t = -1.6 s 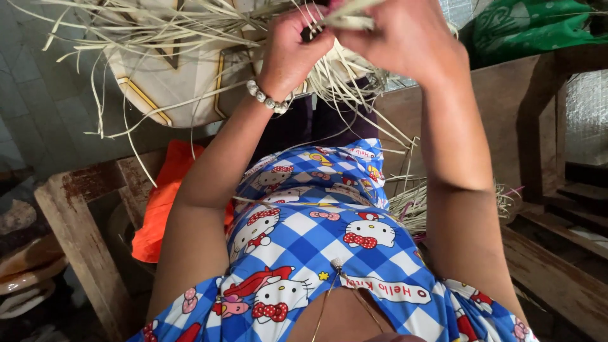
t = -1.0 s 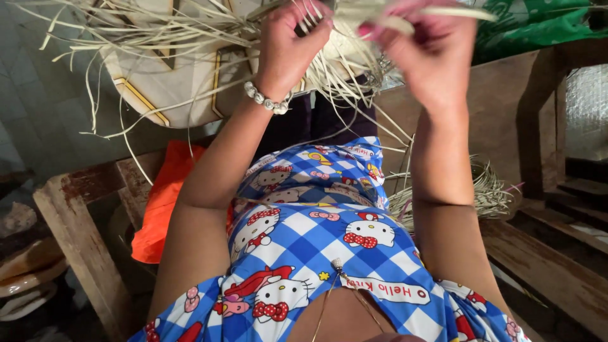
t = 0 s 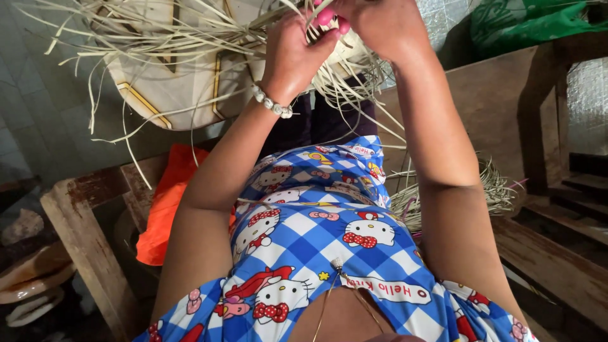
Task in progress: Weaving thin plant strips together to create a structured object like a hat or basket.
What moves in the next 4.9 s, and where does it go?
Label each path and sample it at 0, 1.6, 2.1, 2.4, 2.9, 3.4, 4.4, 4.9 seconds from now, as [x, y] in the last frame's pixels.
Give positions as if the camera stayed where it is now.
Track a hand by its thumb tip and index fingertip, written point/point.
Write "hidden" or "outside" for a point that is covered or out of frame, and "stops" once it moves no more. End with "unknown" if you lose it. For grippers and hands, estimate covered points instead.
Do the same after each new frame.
partly woven straw basket with loose strips: [342, 46] [345, 44] [347, 50] [347, 52] [341, 51] [353, 45] [347, 54] [353, 53]
left hand: [342, 29]/[330, 26] [339, 33]/[336, 30] [343, 41]/[340, 37] [344, 42]/[344, 36] [342, 30]/[342, 28] [342, 26]/[345, 24] [348, 41]/[353, 33] [346, 38]/[350, 27]

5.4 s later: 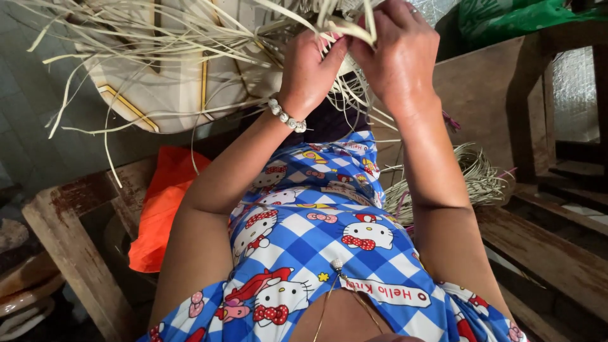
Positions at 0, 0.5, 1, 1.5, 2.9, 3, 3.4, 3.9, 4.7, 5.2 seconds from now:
partly woven straw basket with loose strips: [346, 53] [353, 55] [358, 53] [357, 55] [361, 57] [362, 56] [361, 58] [364, 59] [360, 67] [360, 60]
left hand: [349, 38]/[355, 33] [354, 44]/[355, 37] [359, 44]/[360, 35] [355, 53]/[362, 46] [356, 46]/[359, 36] [354, 44]/[358, 35] [353, 45]/[353, 32] [356, 49]/[357, 33] [358, 48]/[361, 42] [362, 41]/[368, 32]
right hand: [354, 31]/[369, 26] [374, 31]/[382, 21] [375, 43]/[386, 50] [373, 54]/[383, 41] [374, 32]/[391, 43] [377, 28]/[389, 36] [366, 35]/[387, 41] [371, 36]/[391, 34] [373, 54]/[380, 41] [366, 54]/[385, 45]

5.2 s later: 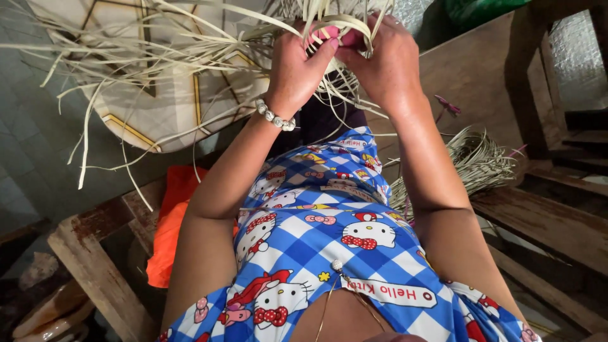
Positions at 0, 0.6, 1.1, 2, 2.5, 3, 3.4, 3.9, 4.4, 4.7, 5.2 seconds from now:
partly woven straw basket with loose strips: [336, 59] [341, 51] [335, 50] [339, 36] [334, 33] [326, 40] [323, 40] [330, 39] [334, 45] [330, 52] [334, 61]
left hand: [334, 40]/[339, 31] [336, 41]/[334, 28] [335, 26]/[329, 36] [332, 20]/[312, 22] [324, 13]/[309, 13] [245, 4]/[243, 0] [314, 48]/[299, 30] [321, 28]/[317, 16] [323, 26]/[321, 21] [326, 31]/[324, 28] [322, 46]/[320, 40]
right hand: [342, 53]/[358, 41] [322, 8]/[328, 15] [336, 5]/[353, 28] [339, 107]/[322, 92] [341, 53]/[345, 65] [329, 59]/[342, 65] [325, 58]/[339, 60] [348, 23]/[356, 12] [341, 32]/[342, 21] [343, 57]/[343, 56] [294, 110]/[294, 111]

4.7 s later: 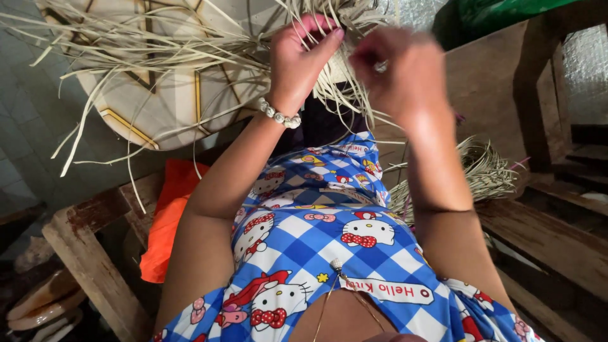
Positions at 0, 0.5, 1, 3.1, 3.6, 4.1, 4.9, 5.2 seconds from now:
partly woven straw basket with loose strips: [342, 53] [345, 63] [350, 64] [337, 62] [341, 63] [344, 70] [351, 76] [351, 75]
left hand: [339, 32]/[337, 29] [334, 47]/[332, 40] [339, 51]/[335, 47] [316, 53]/[300, 42] [307, 73]/[303, 68] [311, 79]/[308, 77] [318, 85]/[313, 83] [324, 84]/[314, 82]
right hand: [356, 59]/[355, 58] [303, 111]/[302, 111] [301, 122]/[299, 126] [336, 41]/[333, 30] unknown

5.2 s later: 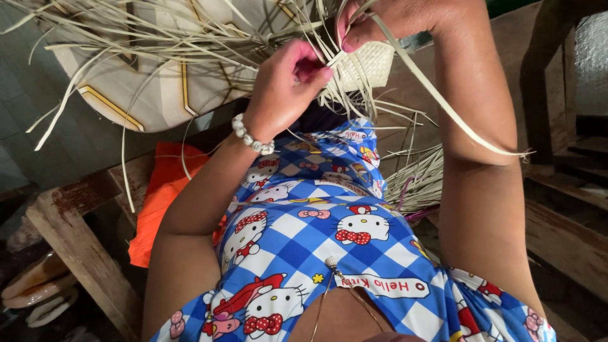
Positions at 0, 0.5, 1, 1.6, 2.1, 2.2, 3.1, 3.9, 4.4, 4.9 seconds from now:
partly woven straw basket with loose strips: [359, 63] [358, 63] [358, 62] [360, 62] [357, 73] [356, 76] [347, 64] [336, 25] [338, 26] [349, 31]
left hand: [328, 73]/[318, 70] [336, 65]/[334, 53] [341, 62]/[336, 51] [343, 61]/[343, 51] [355, 63]/[352, 63] [357, 62]/[355, 72] [345, 44]/[346, 41] [319, 11]/[323, 12] [326, 17]/[331, 18] [345, 30]/[346, 28]
right hand: [348, 49]/[342, 47] [338, 39]/[327, 30] [370, 50]/[375, 44] [377, 73]/[392, 82] [345, 45]/[342, 37] [355, 51]/[343, 49] [355, 83]/[349, 72] [352, 43]/[348, 45] [359, 35]/[354, 34] [351, 56]/[346, 54]

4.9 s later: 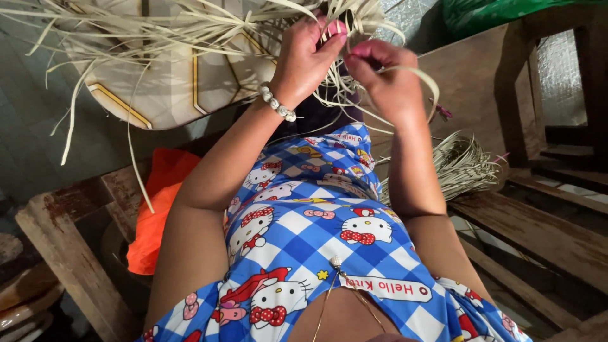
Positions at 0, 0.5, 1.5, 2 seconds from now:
right hand: [352, 59]/[347, 58] [347, 21]/[340, 25] unknown

